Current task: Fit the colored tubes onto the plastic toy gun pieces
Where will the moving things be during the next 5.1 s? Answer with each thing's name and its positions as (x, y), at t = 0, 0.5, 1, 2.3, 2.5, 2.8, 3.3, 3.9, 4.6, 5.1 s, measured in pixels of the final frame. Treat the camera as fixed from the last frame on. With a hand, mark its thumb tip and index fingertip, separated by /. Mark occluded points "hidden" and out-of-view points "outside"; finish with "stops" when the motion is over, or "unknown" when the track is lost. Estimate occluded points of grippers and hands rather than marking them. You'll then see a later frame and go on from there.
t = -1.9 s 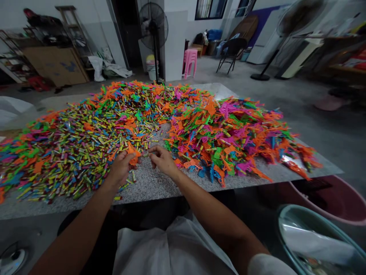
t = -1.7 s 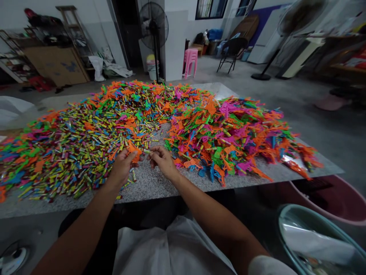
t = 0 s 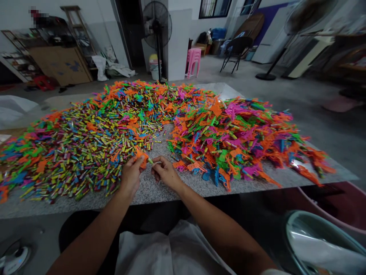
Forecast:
orange and blue toy gun piece: hidden hidden hidden (143, 154) (142, 156) (142, 156) (144, 156) (144, 156) (164, 142) hidden
pink tube: hidden hidden hidden (159, 149) (156, 152) (154, 156) (154, 155) (154, 157) (171, 142) hidden
left hand: (145, 156)/(144, 156) (130, 131)/(128, 126) (131, 137)/(129, 134) (147, 152)/(139, 148) (146, 152)/(142, 148) (146, 150)/(142, 148) (148, 151)/(142, 149) (148, 150)/(142, 149) (138, 144)/(136, 144) (123, 134)/(124, 132)
right hand: (152, 164)/(152, 163) (175, 137)/(174, 140) (144, 154)/(146, 152) (157, 148)/(158, 150) (156, 153)/(159, 152) (154, 157)/(154, 155) (155, 156)/(155, 155) (155, 157)/(156, 157) (173, 142)/(174, 142) (160, 147)/(158, 145)

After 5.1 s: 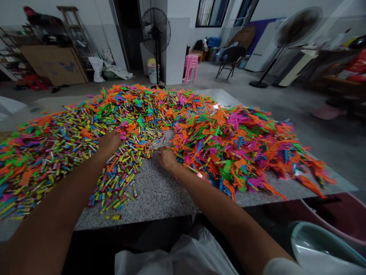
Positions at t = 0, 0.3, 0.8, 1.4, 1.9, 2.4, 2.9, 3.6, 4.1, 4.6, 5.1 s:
magenta toy gun piece: (121, 135) (107, 134) (139, 170) (155, 197) (153, 202) hidden hidden hidden hidden hidden hidden
yellow tube: hidden hidden (154, 157) (152, 174) (154, 183) hidden hidden hidden hidden hidden hidden
blue and orange toy gun piece: hidden hidden hidden hidden hidden (110, 169) (109, 170) (103, 164) (123, 166) (130, 168) (132, 167)
left hand: (121, 141)/(122, 139) (113, 135)/(112, 136) (140, 167)/(138, 171) (153, 186)/(144, 192) (152, 188)/(145, 193) (102, 148)/(102, 145) (115, 168)/(109, 168) (108, 161)/(105, 162) (129, 164)/(125, 162) (137, 165)/(133, 163) (138, 165)/(135, 162)
right hand: (160, 155)/(158, 153) (159, 153)/(158, 152) (156, 160)/(158, 156) (155, 175)/(153, 172) (160, 186)/(156, 183) (174, 153)/(172, 151) (149, 153)/(152, 152) (147, 159)/(149, 158) (144, 169)/(143, 167) (147, 168)/(149, 167) (150, 170)/(149, 166)

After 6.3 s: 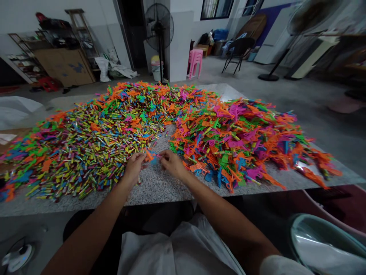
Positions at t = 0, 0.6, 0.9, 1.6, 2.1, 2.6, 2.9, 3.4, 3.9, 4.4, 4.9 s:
green and magenta toy gun piece: hidden (129, 118) (128, 117) (147, 165) (148, 172) (151, 180) (196, 113) hidden hidden hidden hidden
yellow tube: hidden hidden (152, 153) (152, 156) (155, 162) (156, 174) (200, 124) hidden hidden hidden hidden
orange toy gun piece with green trim: hidden hidden hidden hidden hidden hidden (136, 123) (140, 124) (136, 141) (143, 153) (146, 154)
pink tube: hidden hidden hidden hidden hidden hidden hidden hidden (154, 146) (159, 148) (157, 155)
left hand: (146, 153)/(143, 154) (130, 118)/(126, 118) (131, 117)/(128, 117) (147, 166)/(146, 163) (150, 172)/(146, 172) (153, 175)/(148, 176) (136, 140)/(136, 139) (138, 128)/(137, 127) (134, 141)/(130, 142) (145, 150)/(142, 148) (149, 153)/(147, 150)
right hand: (160, 156)/(160, 155) (153, 153)/(155, 154) (153, 155)/(154, 155) (154, 159)/(151, 154) (157, 166)/(151, 161) (161, 176)/(156, 174) (192, 132)/(190, 129) (156, 148)/(153, 144) (154, 147)/(154, 147) (157, 147)/(159, 151) (161, 154)/(160, 152)

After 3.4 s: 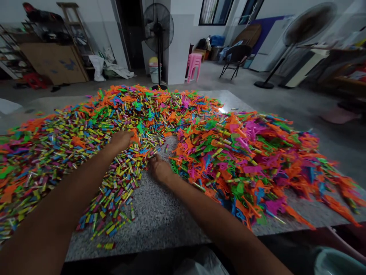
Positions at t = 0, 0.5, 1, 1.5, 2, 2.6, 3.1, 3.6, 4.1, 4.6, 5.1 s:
orange toy gun piece with green trim: (135, 137) (128, 168) (136, 195) (142, 200) (141, 204) (221, 119) hidden hidden hidden hidden hidden
pink tube: hidden (151, 170) (159, 186) (157, 197) (155, 202) hidden hidden hidden hidden hidden hidden
orange toy gun piece: hidden hidden (131, 145) (131, 145) (131, 145) (131, 145) (129, 136) (107, 162) (136, 211) (146, 227) (148, 219)
pink tube: hidden hidden hidden hidden hidden hidden hidden hidden (153, 184) (158, 194) (158, 194)
left hand: (132, 142)/(131, 140) (125, 166)/(120, 166) (141, 187)/(135, 181) (146, 196)/(142, 186) (149, 201)/(145, 190) (118, 161)/(118, 157) (126, 147)/(128, 144) (109, 158)/(111, 157) (143, 186)/(139, 180) (151, 195)/(147, 187) (151, 194)/(147, 191)
right hand: (154, 167)/(150, 162) (151, 171)/(151, 170) (158, 186)/(160, 188) (163, 196)/(161, 191) (160, 197)/(159, 194) (215, 143)/(208, 139) unknown

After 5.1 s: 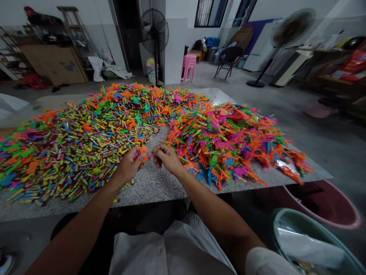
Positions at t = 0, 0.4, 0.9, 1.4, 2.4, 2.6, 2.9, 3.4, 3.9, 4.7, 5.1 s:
orange toy gun piece: (143, 154) (142, 154) (155, 139) hidden hidden hidden hidden hidden hidden hidden hidden
pink tube: (151, 154) (149, 156) (163, 141) hidden hidden hidden hidden hidden hidden hidden hidden
orange toy gun piece with blue trim: hidden hidden hidden hidden (131, 130) (135, 132) (135, 137) (134, 158) (143, 154) stops
blue tube: hidden hidden hidden hidden (142, 147) (141, 149) (144, 156) hidden hidden (153, 152) (152, 153)
left hand: (146, 154)/(144, 154) (146, 154)/(144, 156) (142, 145)/(140, 141) (136, 126)/(132, 118) (128, 132)/(130, 129) (131, 132)/(134, 129) (130, 139)/(134, 136) (126, 161)/(132, 152) (141, 154)/(142, 153) (146, 152)/(145, 151) (149, 156)/(147, 154)
right hand: (154, 151)/(152, 152) (150, 151)/(150, 153) (167, 137)/(166, 138) (157, 148)/(155, 146) (143, 152)/(142, 144) (139, 154)/(140, 149) (141, 158)/(142, 157) (159, 141)/(158, 140) (156, 150)/(156, 147) (156, 152)/(153, 151) (155, 153)/(153, 151)

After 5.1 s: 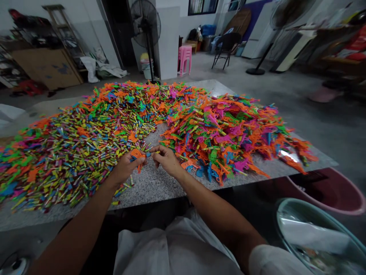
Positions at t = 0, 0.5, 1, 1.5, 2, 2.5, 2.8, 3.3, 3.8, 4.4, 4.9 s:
orange toy gun piece with blue trim: (138, 157) (139, 160) (143, 168) hidden hidden hidden hidden hidden hidden hidden hidden
blue tube: (148, 154) (149, 158) (149, 164) hidden hidden hidden hidden hidden hidden hidden hidden
orange toy gun piece: hidden hidden (124, 164) (128, 164) (113, 153) (122, 151) (125, 149) (128, 149) (129, 151) hidden hidden
left hand: (145, 157)/(143, 155) (148, 161)/(146, 163) (151, 170)/(152, 171) (128, 165)/(126, 159) (115, 156)/(115, 159) (125, 155)/(125, 156) (129, 153)/(129, 155) (131, 152)/(132, 155) (133, 154)/(134, 157) (129, 138)/(128, 138) (132, 135)/(129, 136)
right hand: (151, 154)/(149, 152) (152, 155)/(150, 155) (149, 159)/(148, 161) (178, 126)/(176, 125) (138, 164)/(142, 162) (136, 160)/(135, 157) (138, 156)/(137, 154) (140, 158)/(138, 156) (140, 162)/(136, 163) (168, 132)/(165, 132) (150, 150)/(149, 150)

